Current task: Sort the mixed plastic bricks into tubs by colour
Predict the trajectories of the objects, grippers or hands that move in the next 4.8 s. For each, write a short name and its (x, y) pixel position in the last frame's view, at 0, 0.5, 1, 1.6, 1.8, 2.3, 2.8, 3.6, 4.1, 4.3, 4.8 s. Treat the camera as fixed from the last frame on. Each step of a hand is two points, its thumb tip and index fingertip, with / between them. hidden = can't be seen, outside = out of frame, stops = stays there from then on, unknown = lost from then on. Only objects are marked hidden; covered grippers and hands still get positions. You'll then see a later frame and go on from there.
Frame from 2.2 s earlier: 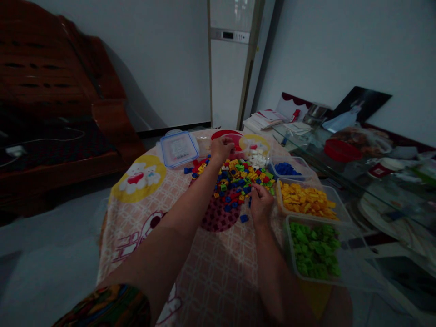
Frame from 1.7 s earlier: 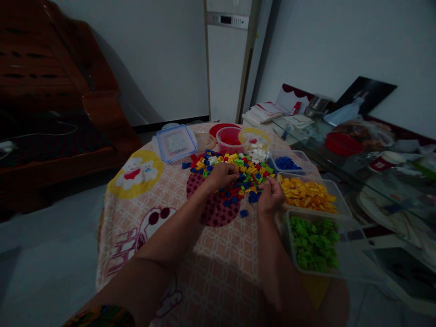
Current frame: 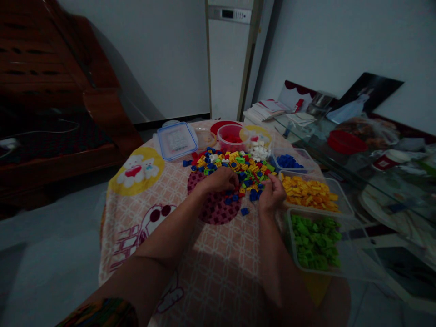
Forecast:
left hand: (232, 189)/(238, 189) (242, 184)/(242, 176) (245, 181)/(243, 176) (243, 182)/(242, 183) (243, 182)/(243, 183) (244, 187)/(239, 186) (243, 187)/(240, 185) (242, 186)/(239, 185) (244, 177)/(243, 175) (248, 178)/(245, 177) (251, 178)/(244, 179)
right hand: (269, 181)/(266, 174) (249, 181)/(244, 182) (248, 181)/(244, 183) (246, 183)/(245, 185) (246, 183)/(247, 186) (244, 185)/(243, 188) (244, 186)/(244, 188) (243, 185)/(244, 189) (252, 178)/(248, 179) (251, 179)/(247, 177) (251, 178)/(248, 174)

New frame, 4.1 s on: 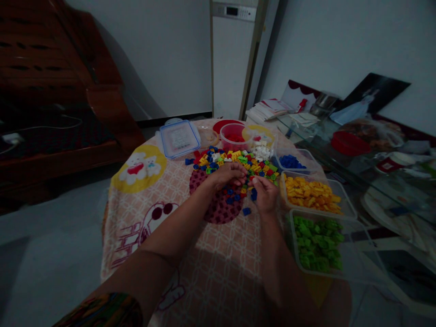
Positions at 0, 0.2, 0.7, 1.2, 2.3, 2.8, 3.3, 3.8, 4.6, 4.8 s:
small red brick: (246, 176) (248, 179) (248, 178) (237, 128) hidden hidden hidden hidden hidden hidden
left hand: (247, 177)/(246, 175) (250, 178)/(248, 177) (254, 178)/(247, 179) (235, 129)/(237, 127) (236, 189)/(234, 185) (244, 185)/(244, 183) (240, 142)/(240, 140) (245, 175)/(246, 176) (253, 182)/(252, 182) (252, 178)/(252, 176)

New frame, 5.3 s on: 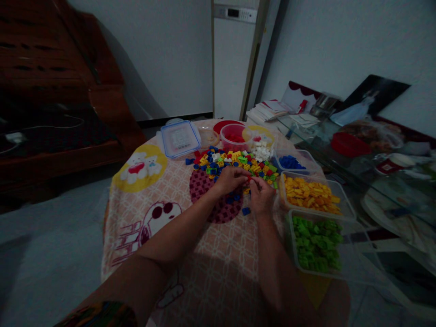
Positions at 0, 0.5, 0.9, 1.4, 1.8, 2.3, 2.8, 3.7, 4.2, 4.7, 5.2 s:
small red brick: (249, 179) (250, 181) (247, 179) (236, 155) hidden hidden hidden hidden hidden hidden hidden
left hand: (248, 180)/(251, 176) (247, 181)/(250, 180) (251, 177)/(248, 178) (239, 157)/(237, 155) (233, 135)/(235, 127) (250, 180)/(252, 174) (241, 172)/(242, 169) (227, 177)/(230, 177) (225, 189)/(226, 188) (248, 183)/(246, 177) (246, 183)/(241, 178)

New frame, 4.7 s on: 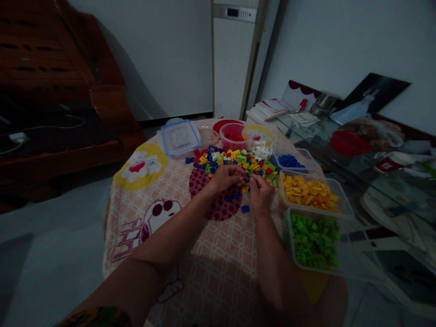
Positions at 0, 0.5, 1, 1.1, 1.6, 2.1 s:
small red brick: (245, 177) (241, 178) (232, 161) (229, 152) hidden hidden
left hand: (246, 181)/(245, 176) (245, 182)/(240, 177) (234, 163)/(232, 161) (233, 155)/(230, 153) (229, 137)/(230, 129) (218, 174)/(221, 176)

